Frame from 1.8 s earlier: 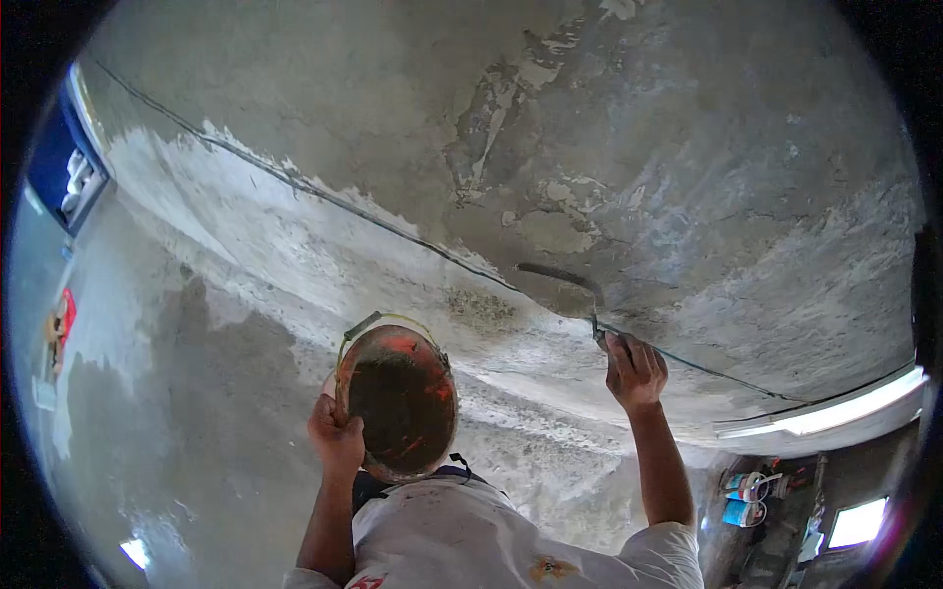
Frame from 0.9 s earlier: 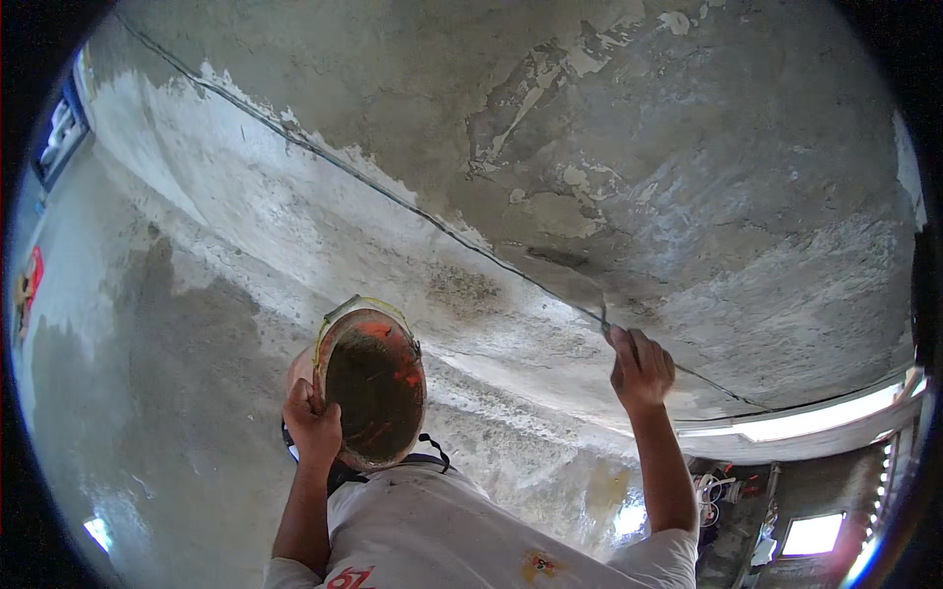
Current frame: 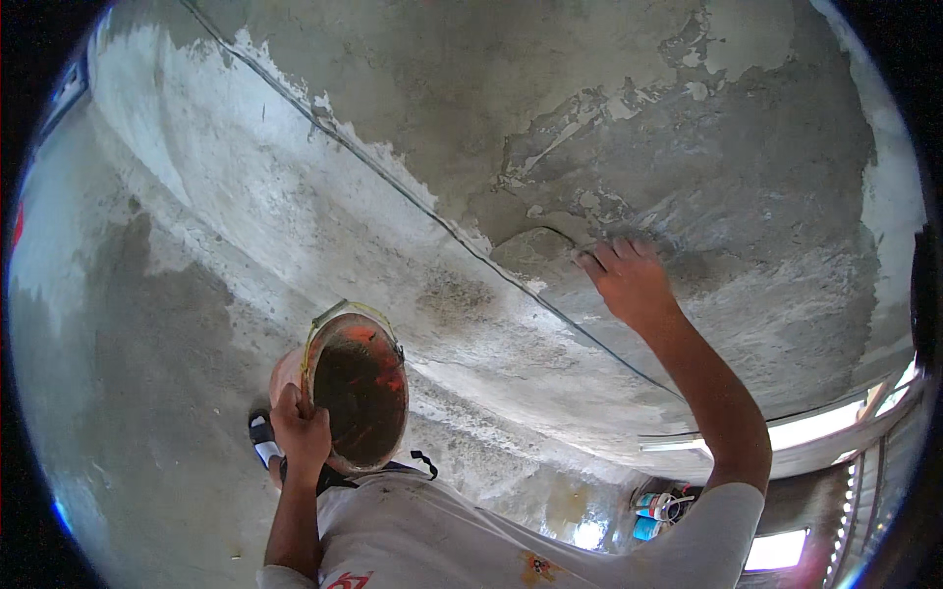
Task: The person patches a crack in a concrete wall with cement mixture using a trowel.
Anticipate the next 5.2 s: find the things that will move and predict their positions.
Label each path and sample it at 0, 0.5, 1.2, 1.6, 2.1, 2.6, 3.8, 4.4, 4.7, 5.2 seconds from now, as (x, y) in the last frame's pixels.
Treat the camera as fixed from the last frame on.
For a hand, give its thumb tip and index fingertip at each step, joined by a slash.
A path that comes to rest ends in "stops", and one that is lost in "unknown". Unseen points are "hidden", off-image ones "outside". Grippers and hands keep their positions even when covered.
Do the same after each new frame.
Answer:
orange cement-stained bucket: (349, 389) (320, 387) (296, 377) (291, 346) (365, 344) (389, 353) (363, 332) (355, 338) (353, 352) (351, 351)
metal trowel with wooden handle: (550, 255) (572, 270) (510, 184) (370, 403) (382, 382) (355, 384) (510, 350) (556, 331) (554, 323) (570, 337)
left hand: (311, 410)/(298, 415) (292, 408)/(277, 411) (255, 394)/(238, 398) (244, 356)/(224, 355) (300, 347)/(284, 349) (335, 370)/(317, 375) (304, 327)/(284, 321) (295, 341)/(275, 337) (295, 359)/(278, 356) (296, 360)/(282, 358)
right hand: (602, 273)/(586, 254) (623, 294)/(611, 274) (576, 241)/(555, 208) (421, 459)/(426, 433) (444, 412)/(444, 404) (399, 413)/(392, 415) (497, 411)/(505, 397) (562, 388)/(570, 372) (568, 379)/(566, 365) (585, 389)/(584, 379)

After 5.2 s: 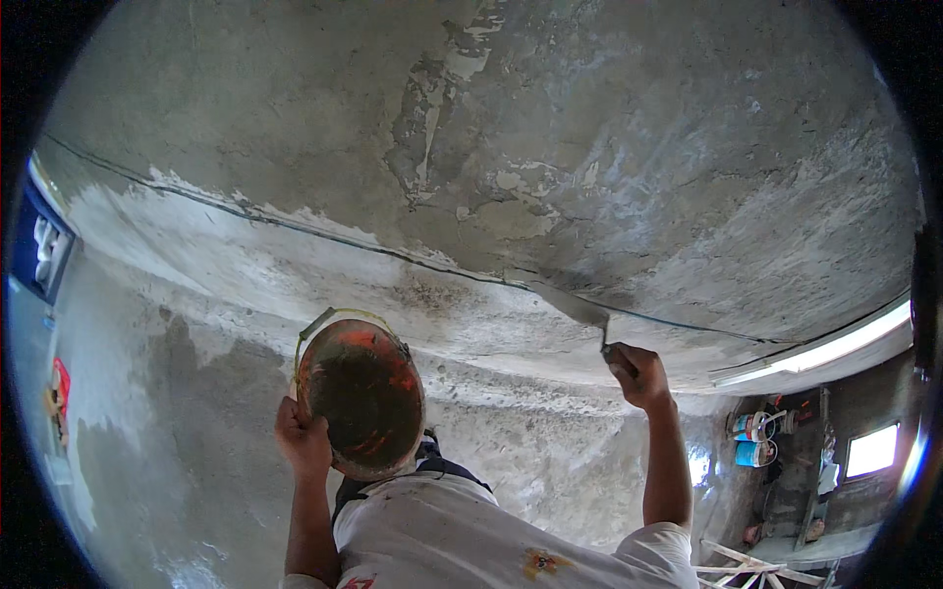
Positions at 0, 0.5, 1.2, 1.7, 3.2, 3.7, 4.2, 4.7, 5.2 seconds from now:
orange cement-stained bucket: (361, 399) (364, 399) (367, 401) (359, 411) (332, 407) (323, 398) (328, 393) stops
metal trowel with wooden handle: (584, 311) (565, 292) (561, 277) (591, 300) (680, 288) (396, 398) (389, 396) (355, 382) (346, 401)
left hand: (317, 422)/(301, 427) (317, 425)/(299, 428) (327, 424)/(310, 432) (323, 436)/(307, 443) (290, 426)/(272, 432) (270, 400)/(253, 400) (274, 384)/(251, 381) stops
right hand: (614, 363)/(611, 352) (601, 343)/(599, 329) (610, 309)/(608, 297) (632, 328)/(639, 321) (685, 377)/(690, 361) (411, 458)/(424, 444) (445, 440)/(446, 425) (409, 417)/(410, 393) (406, 437)/(405, 413)

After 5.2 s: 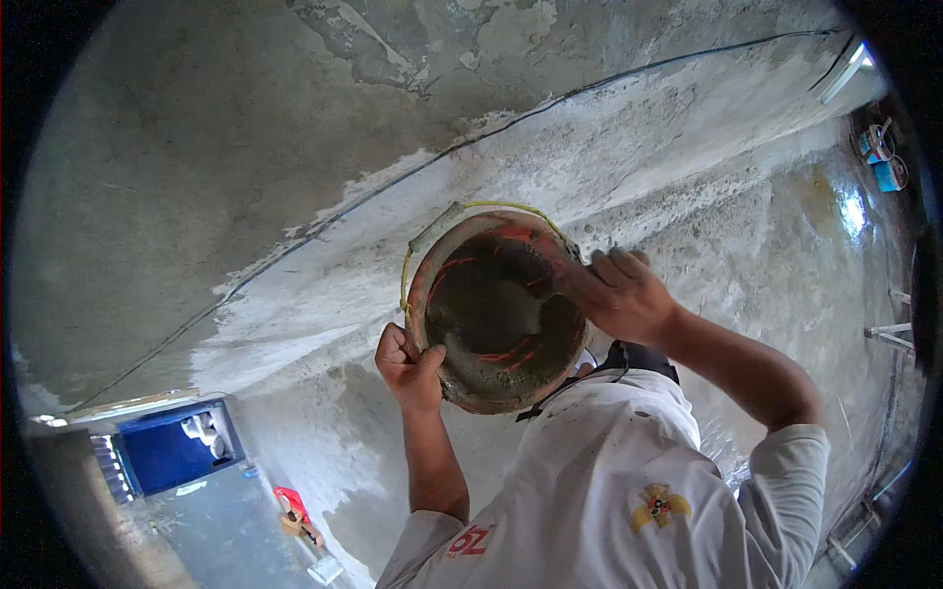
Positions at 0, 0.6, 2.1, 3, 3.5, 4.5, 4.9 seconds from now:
orange cement-stained bucket: (497, 312) (484, 301) (578, 254) (600, 260) (599, 242) (562, 285) (569, 292)
metal trowel with wooden handle: (511, 309) (477, 320) (690, 53) (719, 66) (635, 225) (534, 283) (561, 260)
left hand: (438, 346)/(412, 356) (456, 344)/(432, 360) (554, 314)/(534, 341) (586, 321)/(577, 340) (574, 299)/(561, 324) (516, 330)/(494, 336) (514, 337)/(487, 349)
right hand: (587, 305)/(572, 282) (540, 343)/(527, 320) (743, 84)/(737, 70) (769, 91)/(762, 71) (676, 197)/(668, 191) (604, 274)/(582, 250) (610, 235)/(601, 218)

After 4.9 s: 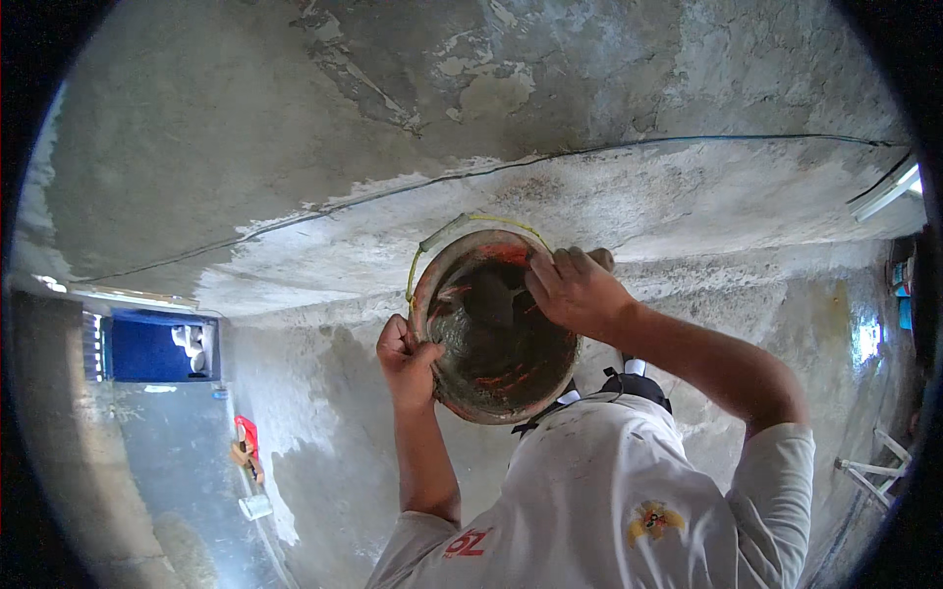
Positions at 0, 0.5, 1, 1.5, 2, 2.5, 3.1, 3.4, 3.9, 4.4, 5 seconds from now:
orange cement-stained bucket: (495, 325) (503, 323) (520, 310) (560, 281) (607, 272) (569, 292) (557, 312) (551, 312) stops
metal trowel with wooden handle: (497, 297) (519, 324) (552, 313) (676, 216) (685, 130) (686, 113) (689, 127) (707, 129) (712, 106) (725, 121) (671, 273)
left hand: (437, 346)/(410, 347) (452, 348)/(427, 356) (466, 332)/(437, 341) (507, 305)/(476, 319) (565, 304)/(540, 319) (540, 331)/(525, 343) (531, 348)/(514, 361) (525, 346)/(509, 361) (522, 348)/(508, 361) (522, 349)/(507, 361) (513, 345)/(495, 358)
right hand: (549, 289)/(544, 273) (569, 334)/(567, 325) (620, 318)/(616, 298) (719, 266)/(720, 241) (737, 176)/(738, 171) (757, 157)/(757, 153) (737, 151)/(741, 145) (763, 154)/(766, 144) (777, 143)/(774, 134) (777, 151)/(777, 141) (720, 281)/(721, 266)

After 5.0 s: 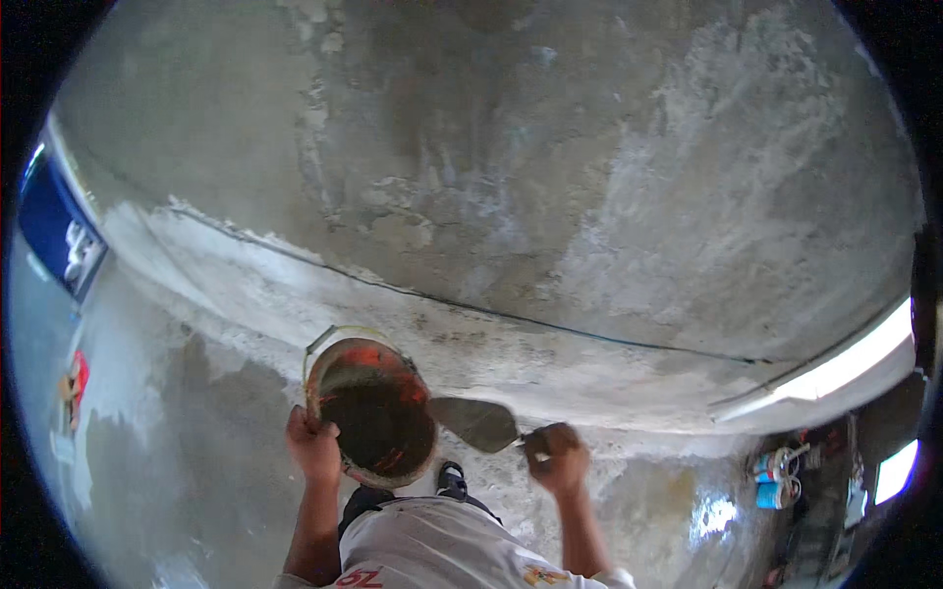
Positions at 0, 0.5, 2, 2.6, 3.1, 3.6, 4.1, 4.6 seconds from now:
orange cement-stained bucket: (373, 411) (328, 432) (217, 387) (224, 380) (207, 375) (215, 381) (207, 377) (170, 362)
metal trowel with wooden handle: (488, 426) (386, 441) (393, 258) (356, 275) (444, 280) (446, 406) (271, 386) (210, 387)
left hand: (330, 428)/(312, 431) (286, 437)/(269, 438) (179, 389)/(168, 384) (183, 381)/(169, 373) (170, 373)/(155, 370) (179, 388)/(165, 386) (180, 380)/(167, 377) (156, 366)/(142, 362)
right hand: (532, 446)/(536, 435) (417, 483)/(430, 462) (373, 314)/(379, 314) (343, 316)/(357, 312) (426, 323)/(433, 322) (409, 431)/(413, 436) (315, 421)/(317, 405) (237, 403)/(238, 391)

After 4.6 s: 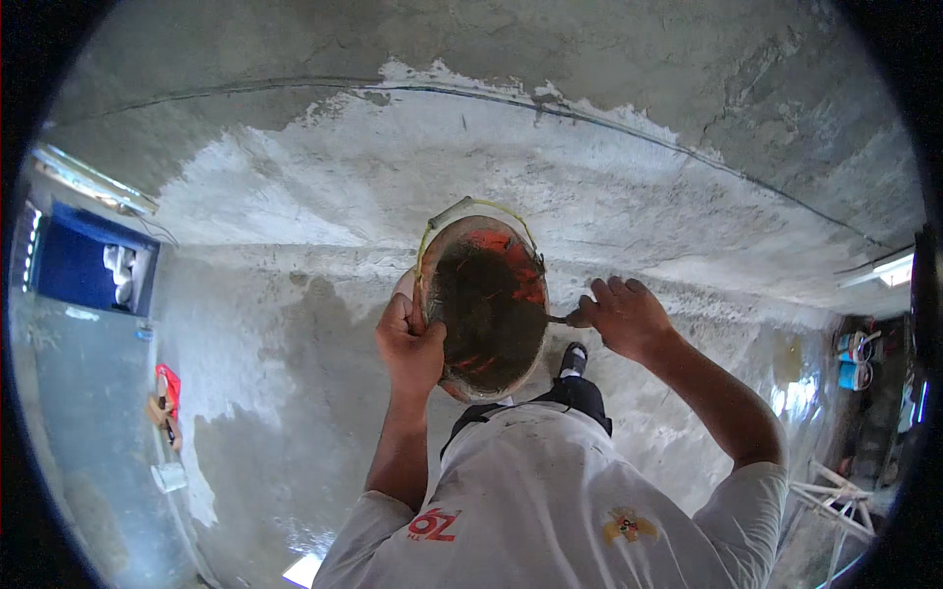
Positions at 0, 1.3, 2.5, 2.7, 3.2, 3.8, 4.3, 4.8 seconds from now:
orange cement-stained bucket: (477, 308) (529, 290) (586, 303) (581, 306) (578, 312) (581, 308) (578, 306) (588, 295)
metal trowel with wooden handle: (530, 318) (670, 264) (757, 168) (735, 156) (755, 176) (752, 171) (761, 213) (620, 308)
left hand: (433, 327)/(411, 332) (465, 304)/(438, 303) (554, 340)/(538, 351) (547, 343)/(532, 353) (542, 347)/(527, 358) (547, 348)/(534, 360) (542, 340)/(528, 352) (542, 324)/(529, 329)
right hand: (596, 321)/(595, 306) (681, 331)/(698, 311) (785, 215)/(784, 206) (771, 196)/(771, 189) (789, 210)/(793, 201) (782, 204)/(786, 198) (783, 262)/(787, 251) (670, 302)/(668, 297)

